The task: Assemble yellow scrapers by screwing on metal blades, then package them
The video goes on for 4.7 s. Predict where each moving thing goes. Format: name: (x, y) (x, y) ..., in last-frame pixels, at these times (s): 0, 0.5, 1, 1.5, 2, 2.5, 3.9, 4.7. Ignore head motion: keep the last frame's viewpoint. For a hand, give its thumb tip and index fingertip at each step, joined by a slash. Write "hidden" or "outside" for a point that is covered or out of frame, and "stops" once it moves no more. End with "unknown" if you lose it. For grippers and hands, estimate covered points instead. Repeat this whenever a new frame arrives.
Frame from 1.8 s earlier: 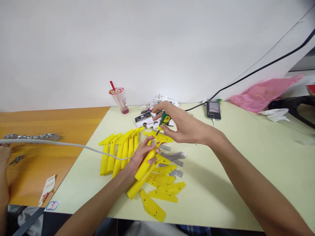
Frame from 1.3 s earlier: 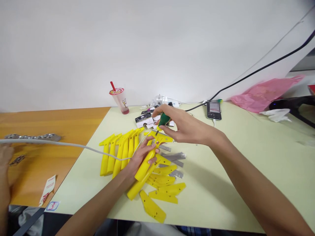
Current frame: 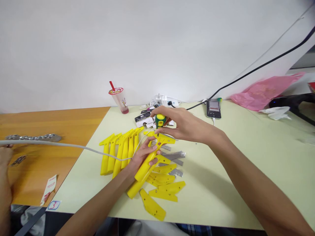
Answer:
green and yellow screwdriver: (160, 121) (158, 121) (158, 120) (158, 117) (173, 84) (147, 113) (191, 111) (197, 101)
yellow scraper with blade: (150, 159) (149, 158) (150, 159) (149, 157) (135, 142) (126, 107) (146, 87) (165, 107)
black and white packaging card: hidden hidden hidden hidden hidden hidden (160, 117) (166, 103)
left hand: (158, 147)/(154, 138) (158, 146)/(153, 138) (159, 147)/(155, 139) (155, 142)/(151, 134) (141, 130)/(137, 122) (136, 97)/(126, 83) (154, 72)/(138, 63) (169, 87)/(164, 85)
right hand: (157, 131)/(149, 120) (157, 130)/(146, 117) (156, 129)/(150, 117) (153, 124)/(149, 114) (160, 86)/(163, 84) (146, 118)/(146, 114) (177, 117)/(178, 118) (182, 105)/(183, 104)

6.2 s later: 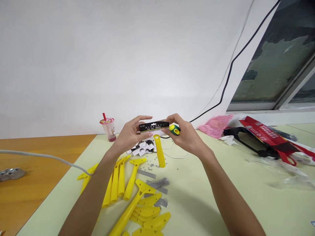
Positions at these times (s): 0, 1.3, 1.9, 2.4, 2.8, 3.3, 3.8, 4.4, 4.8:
green and yellow screwdriver: (175, 130) (173, 133) (198, 158) (226, 182) (228, 178) (157, 171) (148, 181) (165, 159) (179, 141)
yellow scraper with blade: (158, 144) (161, 134) (194, 165) (223, 189) stops
black and white packaging card: (154, 127) (154, 126) (174, 149) (204, 169) (209, 167) stops
yellow scraper handle: (130, 209) (130, 209) (130, 209) (130, 209) (130, 209) (130, 209) (130, 209) (141, 179) (159, 145)
left hand: (156, 134)/(153, 119) (152, 131)/(149, 121) (159, 145)/(159, 138) (156, 154)/(159, 144) (148, 151)/(152, 142) (150, 160)/(147, 159) (152, 160)/(149, 156) (162, 147)/(155, 156) (166, 151)/(164, 136)
right hand: (164, 129)/(166, 124) (162, 137)/(160, 135) (187, 160)/(182, 152) (211, 178)/(213, 180) (214, 178)/(221, 180) (152, 184)/(157, 176) (145, 201)/(150, 184) (156, 171)/(159, 165) (164, 147)/(168, 145)

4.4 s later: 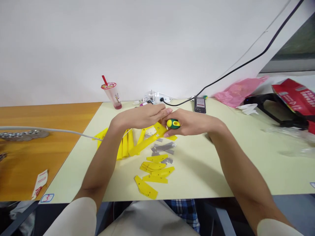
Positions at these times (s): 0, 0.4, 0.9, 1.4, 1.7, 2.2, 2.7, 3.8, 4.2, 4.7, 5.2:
green and yellow screwdriver: (173, 124) (193, 104) (173, 118) (161, 139) (163, 133) (163, 134) (168, 121) (160, 127) (152, 156) (153, 153) (153, 152)
yellow scraper handle: (148, 142) (168, 108) (146, 93) (140, 96) (150, 108) (148, 147) (145, 154) (146, 153) (142, 148) stops
metal scraper blade: hidden hidden hidden hidden (170, 140) (169, 142) (165, 129) (143, 130) (137, 128) stops
left hand: (172, 111)/(162, 122) (177, 115)/(174, 99) (157, 85)/(152, 66) (147, 65)/(147, 57) (140, 63)/(168, 82) (144, 114)/(155, 129) (144, 125)/(149, 139) (148, 129)/(149, 144) (140, 125)/(143, 140) stops
right hand: (163, 136)/(166, 130) (174, 111)/(178, 109) (165, 124)/(166, 120) (164, 149)/(161, 142) (164, 140)/(164, 136) (165, 141)/(162, 137) (161, 127)/(161, 126) (150, 132)/(154, 131) (155, 169)/(152, 161) (156, 162)/(155, 157) (156, 162)/(157, 157)

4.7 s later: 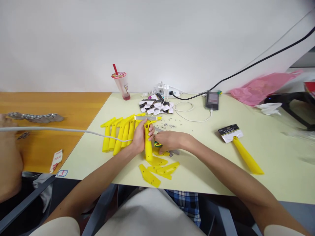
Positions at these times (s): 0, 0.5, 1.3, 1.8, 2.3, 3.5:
green and yellow screwdriver: (158, 144) (159, 143) (173, 111) (169, 113) (166, 118) (168, 119)
yellow scraper handle: (148, 138) (148, 139) (151, 145) (151, 147) (151, 148) (154, 147)
metal scraper blade: (146, 118) (146, 117) (153, 122) (156, 125) (156, 125) hidden
yellow cover plate: (161, 153) (162, 151) (159, 123) (157, 120) (156, 124) (158, 127)
left hand: (149, 116)/(149, 129) (150, 116)/(150, 130) (156, 123)/(156, 136) (159, 125)/(158, 140) (161, 131)/(159, 140) (165, 128)/(163, 132)
right hand: (161, 153)/(160, 148) (161, 153)/(162, 149) (164, 117)/(166, 116) (160, 119)/(166, 121) (158, 123)/(164, 125) (160, 124)/(164, 125)

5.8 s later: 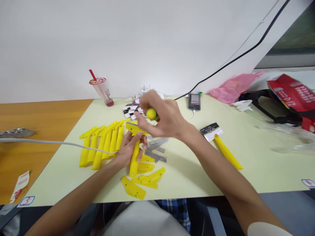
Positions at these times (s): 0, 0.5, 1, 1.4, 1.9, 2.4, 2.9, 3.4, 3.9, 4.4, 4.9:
green and yellow screwdriver: (152, 114) (159, 121) (160, 123) (158, 117) (160, 121) (172, 123) (171, 124) (161, 118) (148, 124) (151, 125) (154, 118)
right hand: (139, 121)/(135, 118) (158, 127)/(159, 126) (161, 130)/(161, 129) (152, 124)/(149, 125) (160, 128)/(160, 128) (178, 133)/(177, 130) (178, 135)/(177, 131) (158, 129)/(160, 126) (143, 132)/(145, 131) (147, 134)/(150, 130) (149, 126)/(152, 124)

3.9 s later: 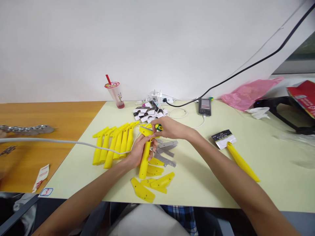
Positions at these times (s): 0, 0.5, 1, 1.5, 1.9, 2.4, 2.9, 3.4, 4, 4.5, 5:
green and yellow screwdriver: (159, 127) (162, 128) (165, 121) (166, 127) (166, 128) (157, 129) (161, 128) (161, 128) (165, 119) (165, 119) (172, 112)
yellow scraper handle: (146, 155) (147, 157) (146, 156) (144, 151) (144, 152) (147, 161) (146, 162) (146, 163) (151, 145) (152, 142) (149, 139)
metal scraper blade: (146, 128) (150, 129) (152, 130) (146, 126) (149, 128) (162, 141) (163, 142) (165, 143) hidden hidden hidden
yellow cover plate: (147, 132) (150, 135) (151, 133) (146, 130) (148, 132) (159, 143) (159, 143) (160, 144) (162, 137) (160, 135) (158, 131)
left hand: (154, 134)/(152, 137) (157, 137)/(154, 140) (155, 135)/(152, 139) (151, 133)/(148, 137) (153, 134)/(149, 139) (162, 144)/(158, 144) (164, 146)/(160, 147) (163, 144)/(161, 150) (157, 144)/(158, 133) (156, 146)/(164, 140) (154, 141)/(162, 134)
right hand: (154, 134)/(156, 133) (157, 137)/(161, 133) (160, 129)/(163, 127) (168, 134)/(166, 134) (166, 134)/(166, 132) (155, 136)/(154, 135) (153, 140)/(158, 134) (153, 143)/(159, 134) (153, 131)/(161, 126) (153, 128)/(161, 125) (157, 120)/(166, 119)

